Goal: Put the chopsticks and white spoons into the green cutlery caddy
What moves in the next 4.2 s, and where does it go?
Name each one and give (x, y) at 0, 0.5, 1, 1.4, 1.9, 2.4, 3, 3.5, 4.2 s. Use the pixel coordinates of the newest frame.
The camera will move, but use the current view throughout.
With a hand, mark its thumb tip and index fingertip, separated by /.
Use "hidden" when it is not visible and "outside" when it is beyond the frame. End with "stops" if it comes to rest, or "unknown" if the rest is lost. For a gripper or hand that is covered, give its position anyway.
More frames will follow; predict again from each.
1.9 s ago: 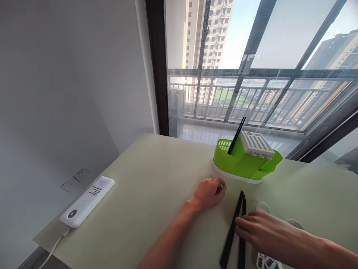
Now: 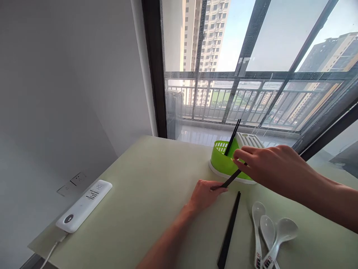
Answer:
pair of black chopsticks: (234, 176) (230, 170) (246, 125) (235, 133) (232, 138) hidden hidden hidden hidden
pair of black chopsticks: (230, 229) (230, 229) (230, 229) (230, 229) (230, 229) (230, 229) (224, 216) (241, 180) (242, 169)
left hand: (227, 189)/(229, 187) (228, 189)/(228, 190) (206, 169)/(213, 171) (205, 168)/(213, 175) (206, 169)/(215, 175) (208, 168)/(215, 177) (218, 175)/(220, 182) (228, 187)/(230, 198) (233, 197)/(231, 191)
right hand: (240, 160)/(244, 163) (228, 155)/(231, 160) (273, 103)/(264, 114) (245, 111)/(242, 121) (236, 122)/(239, 118) (241, 201)/(234, 201) (241, 197)/(243, 203) (254, 173)/(253, 177) (252, 155)/(256, 164)

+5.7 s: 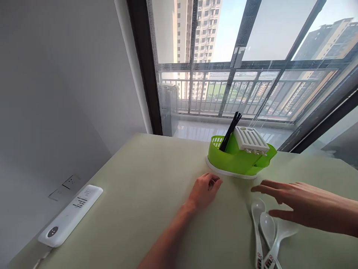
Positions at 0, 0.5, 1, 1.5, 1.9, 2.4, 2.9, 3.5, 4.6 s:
large white spoon: (281, 235) (284, 208) (288, 181) (255, 133) (232, 146) (228, 152) stops

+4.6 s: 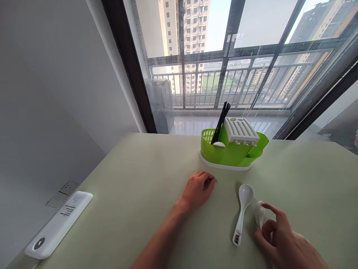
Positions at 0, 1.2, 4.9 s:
white spoon: (261, 217) (269, 226) (208, 137)
left hand: (214, 180)/(217, 183) (224, 182)/(224, 183) (206, 127)/(200, 131)
right hand: (255, 224)/(258, 208) (270, 225)/(259, 208) unknown

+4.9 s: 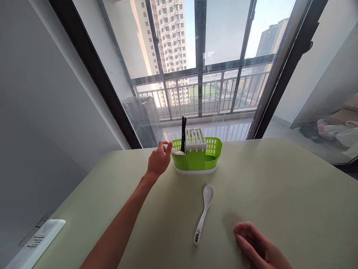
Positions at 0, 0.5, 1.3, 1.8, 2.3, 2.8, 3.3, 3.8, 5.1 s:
white spoon: (206, 206) (206, 206) (206, 206) (204, 200) (198, 193) (170, 144) (154, 129) (162, 139) (215, 139)
left hand: (170, 143)/(169, 146) (190, 176)/(191, 181) (209, 199)/(208, 193) (207, 193)/(207, 192) (202, 184)/(203, 185) (164, 136)/(164, 133) (150, 131)/(147, 125) (161, 139)/(160, 137) (163, 156)/(163, 155)

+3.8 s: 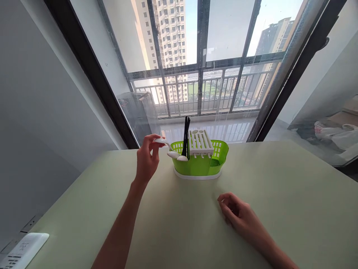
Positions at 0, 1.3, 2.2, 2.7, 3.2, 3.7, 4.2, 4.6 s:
white spoon: (163, 142) (221, 141) stops
green cutlery caddy: (199, 158) (199, 158) (208, 157) (226, 154) (246, 151) stops
left hand: (162, 143)/(160, 140) (162, 158)/(163, 157) (167, 162)/(168, 161) (167, 162)/(169, 162) (168, 164)/(171, 162) (170, 164)/(172, 163) stops
right hand: (220, 203)/(219, 206) (222, 202)/(220, 198) (219, 173)/(226, 162) unknown

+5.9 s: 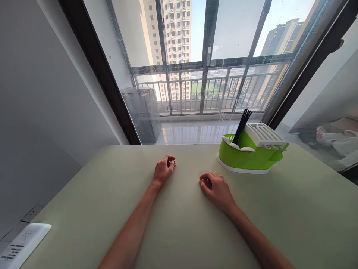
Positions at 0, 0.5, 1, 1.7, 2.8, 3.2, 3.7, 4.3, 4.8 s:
green cutlery caddy: (251, 152) (251, 152) (251, 152) (251, 152) (251, 151) (247, 150) (233, 149) (217, 151) (206, 156)
left hand: (174, 161)/(176, 160) (173, 161)/(176, 160) (174, 161)/(176, 160) (174, 161)/(176, 160) (173, 161)/(175, 160) (174, 161)/(175, 160) (174, 161)/(175, 160) (173, 161)/(176, 160) (169, 155)/(170, 153)
right hand: (202, 182)/(200, 182) (202, 182)/(200, 182) (202, 181)/(200, 182) (202, 181)/(200, 182) (279, 149)/(284, 140) (263, 149)/(264, 148) (235, 164)/(241, 160) (219, 170)/(220, 166) (212, 178)/(210, 173)

